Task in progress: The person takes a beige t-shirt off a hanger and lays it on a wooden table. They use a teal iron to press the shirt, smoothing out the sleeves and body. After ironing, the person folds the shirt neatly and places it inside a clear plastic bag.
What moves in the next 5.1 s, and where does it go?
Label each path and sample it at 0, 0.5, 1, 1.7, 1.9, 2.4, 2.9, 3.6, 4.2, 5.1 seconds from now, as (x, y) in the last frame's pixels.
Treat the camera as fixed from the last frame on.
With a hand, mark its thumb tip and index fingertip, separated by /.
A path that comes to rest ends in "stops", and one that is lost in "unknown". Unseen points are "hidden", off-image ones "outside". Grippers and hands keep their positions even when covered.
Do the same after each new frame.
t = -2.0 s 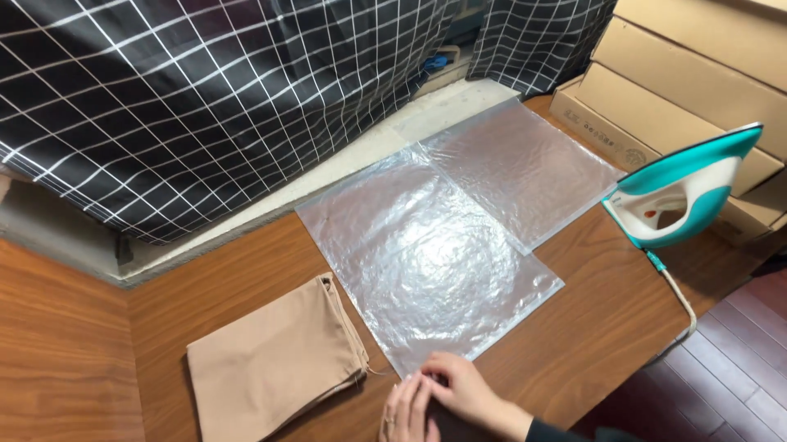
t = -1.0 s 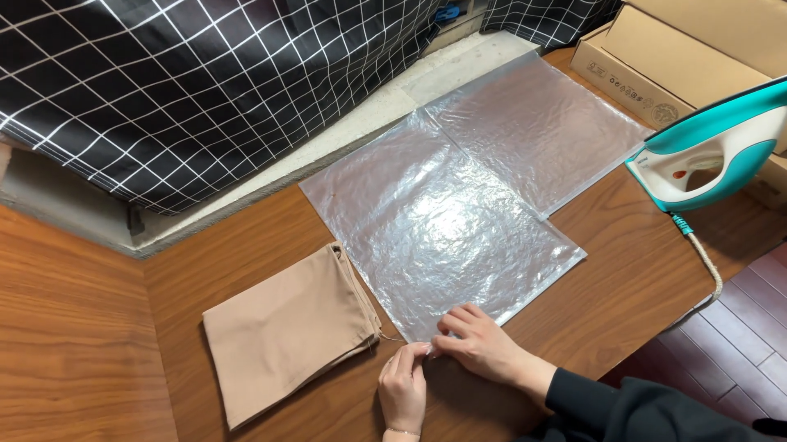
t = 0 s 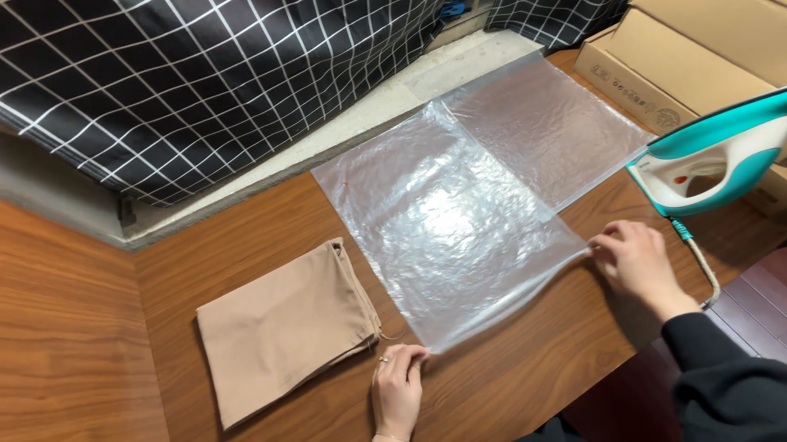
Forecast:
folded beige t-shirt: (285, 329) (285, 329) (297, 356) (488, 331) (598, 336) (614, 343) (591, 362) (512, 272) (472, 226) (409, 157)
clear plastic zip bag: (443, 221) (454, 212) (454, 212) (454, 212) (454, 212) (451, 217) (457, 210) (463, 207) (462, 221) (451, 216)
left hand: (421, 355)/(425, 355) (346, 392)/(329, 382) (286, 404)/(245, 420) (431, 310)/(424, 286) (518, 307)/(514, 281) (492, 315)/(509, 299) (504, 262)/(499, 276) (475, 329)/(477, 314) (466, 360)/(456, 338) (452, 357)/(456, 350)
right hand: (592, 255)/(592, 247) (366, 252)/(360, 224) (306, 292)/(337, 302) (531, 348)/(500, 337) (626, 361)/(607, 332) (647, 347)/(636, 332) (622, 363)/(605, 332) (539, 256)/(521, 260) (508, 255)/(519, 241) (435, 194)/(451, 180)

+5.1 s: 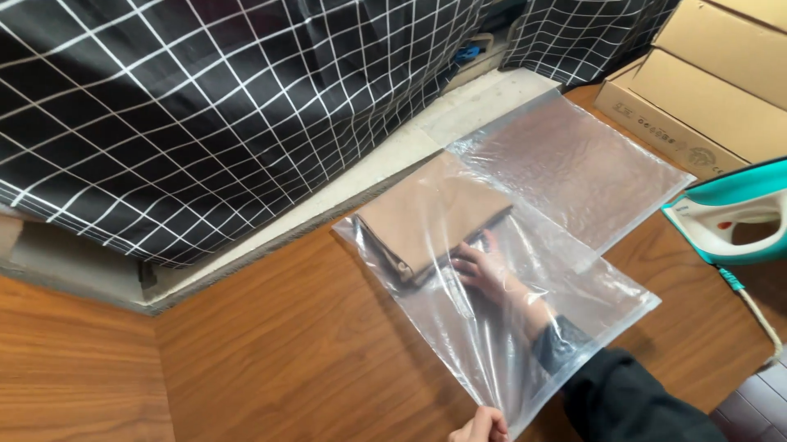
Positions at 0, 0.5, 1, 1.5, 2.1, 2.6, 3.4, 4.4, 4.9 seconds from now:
folded beige t-shirt: (433, 214) (439, 234) (439, 234) (439, 234) (439, 234) (439, 234) (439, 234) (506, 417) (505, 415)
clear plastic zip bag: (482, 276) (474, 309) (475, 318) (471, 318) (472, 317) (471, 305) (475, 315) (506, 419) (499, 416)
left hand: (495, 441)/(499, 433) outside/(428, 431) outside/(498, 438) (605, 383)/(604, 385) (604, 390)/(596, 393) outside (394, 370)/(381, 332) outside outside
right hand: (463, 252)/(478, 235) (637, 385)/(625, 404) (624, 393)/(637, 411) (635, 393)/(635, 393) (622, 376)/(623, 384) (618, 368)/(617, 373) (570, 304)/(572, 279) (625, 416)/outside (611, 381)/(605, 395)

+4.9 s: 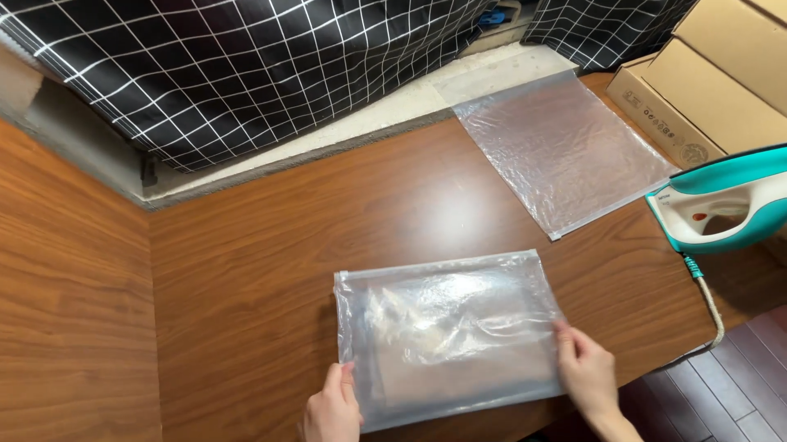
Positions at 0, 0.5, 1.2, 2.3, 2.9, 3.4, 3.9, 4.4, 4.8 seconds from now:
folded beige t-shirt: (457, 343) (459, 342) (459, 342) (459, 342) (459, 342) (462, 345) (459, 324) (429, 295) (431, 302)
clear plastic zip bag: (451, 340) (456, 340) (456, 340) (456, 340) (456, 340) (455, 344) (451, 326) (423, 303) (422, 310)
left hand: (348, 369)/(350, 377) (427, 318)/(396, 278) (437, 315)/(415, 277) (438, 317)/(414, 280) (437, 316)/(413, 277) (347, 300)/(327, 288) (342, 283)/(337, 295) (332, 392)/(339, 382) (338, 353)/(332, 356)
right hand: (559, 328)/(552, 343) (470, 304)/(483, 262) (454, 302)/(458, 268) (454, 304)/(458, 270) (455, 303)/(459, 269) (523, 282)/(534, 257) (528, 247)/(527, 241) (543, 329)/(543, 308) (536, 322)/(539, 296)

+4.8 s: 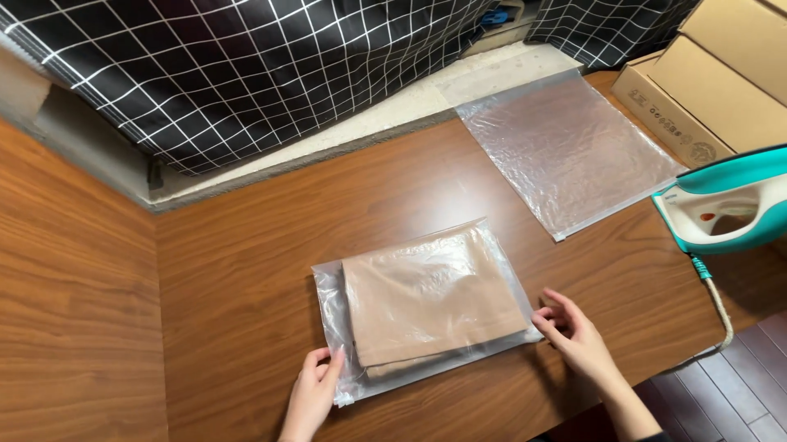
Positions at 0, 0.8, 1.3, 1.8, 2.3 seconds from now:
folded beige t-shirt: (433, 301) (294, 356) (301, 359) stops
clear plastic zip bag: (424, 309) (293, 360) (302, 367) stops
left hand: (340, 352)/(335, 355) (204, 440)/(173, 432) outside outside outside
right hand: (538, 320)/(542, 295) (404, 355)/(400, 346) (426, 368)/(420, 361) (454, 391)/(453, 385) outside

